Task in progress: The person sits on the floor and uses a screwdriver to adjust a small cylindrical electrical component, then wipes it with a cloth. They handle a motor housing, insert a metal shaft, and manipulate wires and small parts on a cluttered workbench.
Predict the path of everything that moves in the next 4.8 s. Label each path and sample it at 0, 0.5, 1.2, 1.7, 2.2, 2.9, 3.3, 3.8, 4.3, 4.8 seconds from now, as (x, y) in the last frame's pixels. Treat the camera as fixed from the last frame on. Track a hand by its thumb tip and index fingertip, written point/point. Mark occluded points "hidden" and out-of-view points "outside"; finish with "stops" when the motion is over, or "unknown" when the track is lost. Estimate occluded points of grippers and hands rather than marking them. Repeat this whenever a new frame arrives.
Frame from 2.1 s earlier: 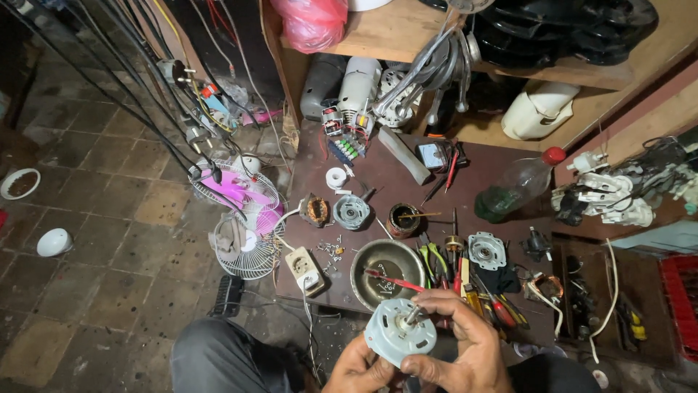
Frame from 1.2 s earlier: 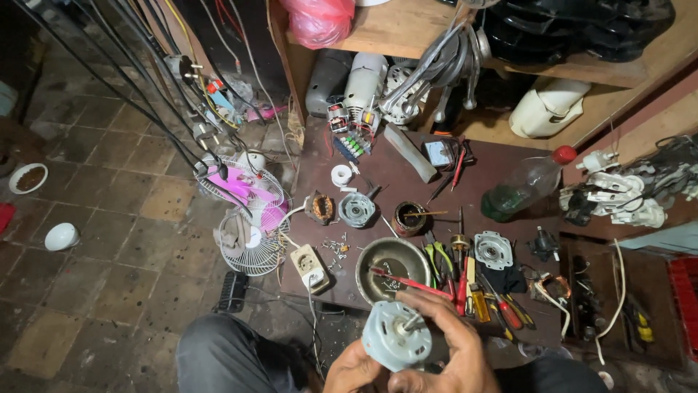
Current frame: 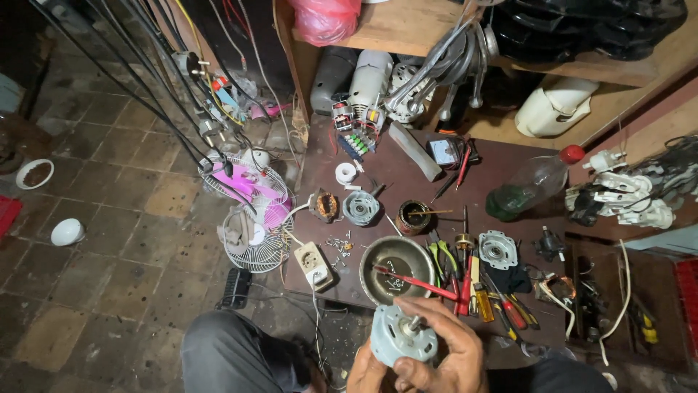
grey metal motor housing cover: (404, 336) (404, 335) (406, 337) (410, 333) (404, 331) (411, 349) (406, 351) (406, 346) (508, 292) (463, 262)
silver rotor with shaft: (413, 326) (416, 327) (418, 327) (422, 325) (418, 325) (422, 344) (417, 345) (388, 359) (357, 378) (373, 344)
left hand: (383, 349)/(386, 330) (390, 352)/(399, 325) (389, 347)/(400, 340) (405, 359)/(392, 335) (401, 359)/(396, 319) (395, 361)/(402, 351) (396, 364)/(394, 367) (402, 362)/(393, 356) (362, 382)/(358, 360) (387, 351)/(366, 333)
right hand: (400, 353)/(396, 303) (395, 359)/(402, 304) (403, 359)/(400, 308) (405, 350)/(408, 304) (399, 364)/(392, 295) (398, 376)/(392, 319) (393, 368)/(382, 326) (405, 364)/(383, 322) (518, 290)/(493, 262) (489, 245)/(449, 249)

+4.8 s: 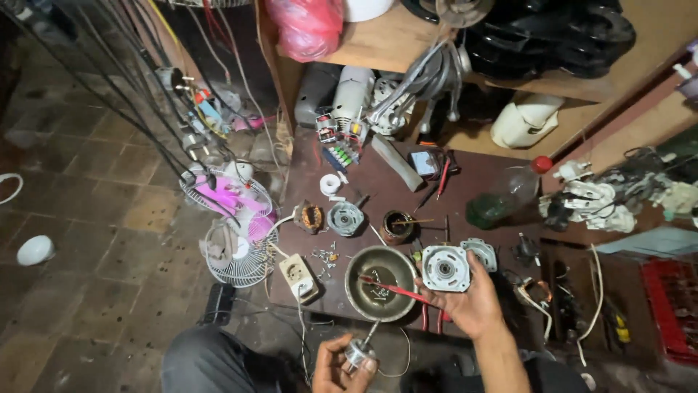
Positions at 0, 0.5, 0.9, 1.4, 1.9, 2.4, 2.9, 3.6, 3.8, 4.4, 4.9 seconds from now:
grey metal motor housing cover: (445, 269) (481, 247) (491, 251) (481, 253) stops
silver rotor with shaft: (359, 353) (347, 342) (342, 338) (363, 324) (382, 336) (384, 337) (371, 330) hidden hidden hidden hidden
brass rotor with long shaft: (446, 249) (446, 249) (446, 249) (446, 249) (446, 249) (446, 249) (446, 249) (456, 253) (460, 254) (469, 258) (428, 310)
left hand: (373, 360)/(352, 342) (359, 349)/(338, 329) (354, 346)/(334, 326) (380, 338)/(355, 313) (397, 349)/(380, 321) (398, 352)/(383, 323) (387, 345)/(369, 314) (443, 249)/(443, 252) (445, 248)/(452, 256) (467, 260)/(465, 263) (430, 323)/(428, 310)
right hand: (468, 251)/(431, 256) (492, 246)/(495, 247) (503, 251)/(511, 253) (490, 258)/(510, 253) (399, 341)/(395, 307) (395, 341)/(390, 327) (422, 322)/(419, 316) (485, 275)/(486, 267) (487, 272)/(487, 266) (510, 264)/(511, 251) (474, 285)/(466, 273)

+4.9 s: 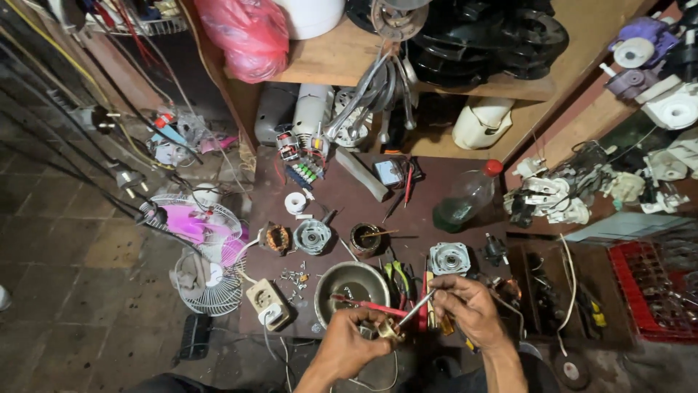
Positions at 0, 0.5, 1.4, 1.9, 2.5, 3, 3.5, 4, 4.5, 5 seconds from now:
silver rotor with shaft: hidden hidden hidden hidden (354, 335) (370, 342) (370, 340) (383, 328) (396, 315) (408, 303)
brass rotor with long shaft: (390, 330) (385, 338) (368, 304) (383, 306) (421, 271) (419, 270) (419, 270) (419, 267) (419, 264) (419, 261)
left hand: (393, 344)/(391, 329) (390, 351)/(385, 337) (371, 314)/(363, 299) (367, 316)/(369, 300) (371, 344)/(335, 308) (372, 358)/(353, 291) (381, 361)/(368, 302) (414, 263)/(413, 263) (430, 263)/(424, 269) (419, 272)/(422, 260)
right hand: (437, 298)/(429, 286) (403, 331)/(397, 324) (374, 318)/(371, 295) (392, 304)/(390, 282) (411, 272)/(429, 261) (378, 348)/(371, 334) (407, 332)/(403, 329) (460, 293)/(460, 285) (467, 290)/(466, 282) (466, 305)/(472, 294)

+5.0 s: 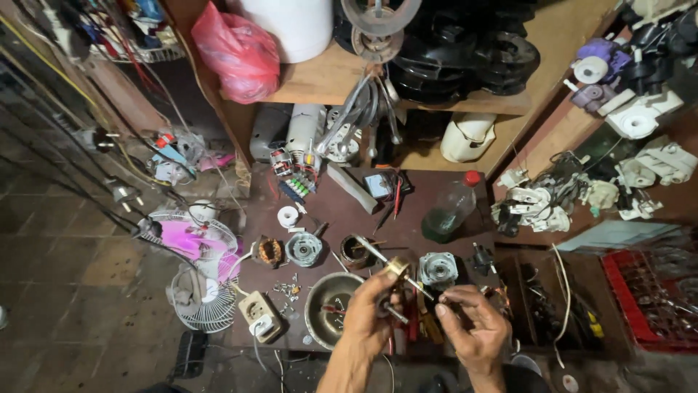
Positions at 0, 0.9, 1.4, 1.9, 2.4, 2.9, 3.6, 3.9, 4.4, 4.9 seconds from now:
silver rotor with shaft: (387, 308) (357, 358) (363, 364) (357, 366) (325, 350) (364, 330) (371, 362) (369, 366) stops
brass rotor with long shaft: (397, 267) (353, 311) (369, 318) (360, 320) (319, 308) (278, 306) (342, 355) (340, 360) stops
left hand: (397, 277)/(401, 266) (356, 322)/(349, 319) (373, 334)/(363, 324) (366, 336)/(357, 324) (326, 321)/(315, 309) (276, 316)/(274, 302) (337, 360)/(345, 341) (337, 367)/(343, 344) (336, 369)/(341, 345) (340, 372)/(340, 347)
right hand: (442, 308)/(447, 297) (387, 329)/(386, 315) (385, 329)/(382, 315) (376, 332)/(375, 321) (344, 354)/(341, 360) (396, 333)/(386, 327) (374, 325)/(375, 342) stops

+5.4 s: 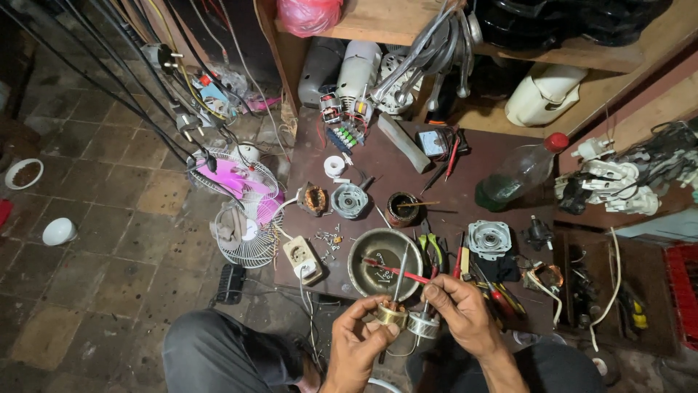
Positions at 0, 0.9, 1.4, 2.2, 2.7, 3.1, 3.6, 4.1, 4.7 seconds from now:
silver rotor with shaft: (423, 324) (420, 325) (420, 324) (420, 324) (419, 324) (419, 324) (441, 287) (456, 208) (450, 211)
brass rotor with long shaft: (392, 316) (388, 317) (387, 318) (388, 317) (387, 316) (388, 317) (378, 309) (372, 305) (350, 305)
left hand: (397, 326)/(392, 301) (394, 330)/(387, 303) (395, 329)/(386, 302) (396, 329)/(387, 301) (397, 328)/(387, 301) (396, 329)/(386, 302) (382, 318)/(377, 294) (369, 314)/(371, 291) (336, 311)/(352, 285)
right hand: (427, 289)/(422, 304) (424, 290)/(421, 305) (423, 290)/(423, 304) (422, 291)/(421, 305) (422, 290)/(420, 304) (422, 290)/(422, 304) (462, 264)/(452, 271) (475, 211)/(471, 209) (504, 249)/(502, 243)

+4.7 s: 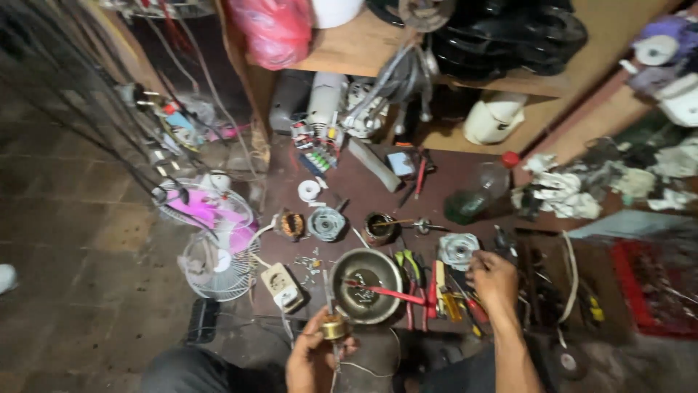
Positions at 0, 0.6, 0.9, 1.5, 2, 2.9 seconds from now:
brass rotor with long shaft: (334, 329) (343, 346) (356, 345) (401, 378) (374, 348) (366, 386)
black cloth: hidden (485, 284) (471, 287) (420, 380) outside outside
left hand: (321, 336)/(334, 308) (329, 339)/(341, 322) (345, 341)/(355, 316) outside/(390, 334) (368, 360)/(374, 346) outside/(378, 366)
right hand: (474, 259)/(471, 254) (468, 282)/(471, 275) (481, 280)/(482, 283) (397, 345)/(399, 340) (384, 375)/(383, 355) outside/(394, 358)

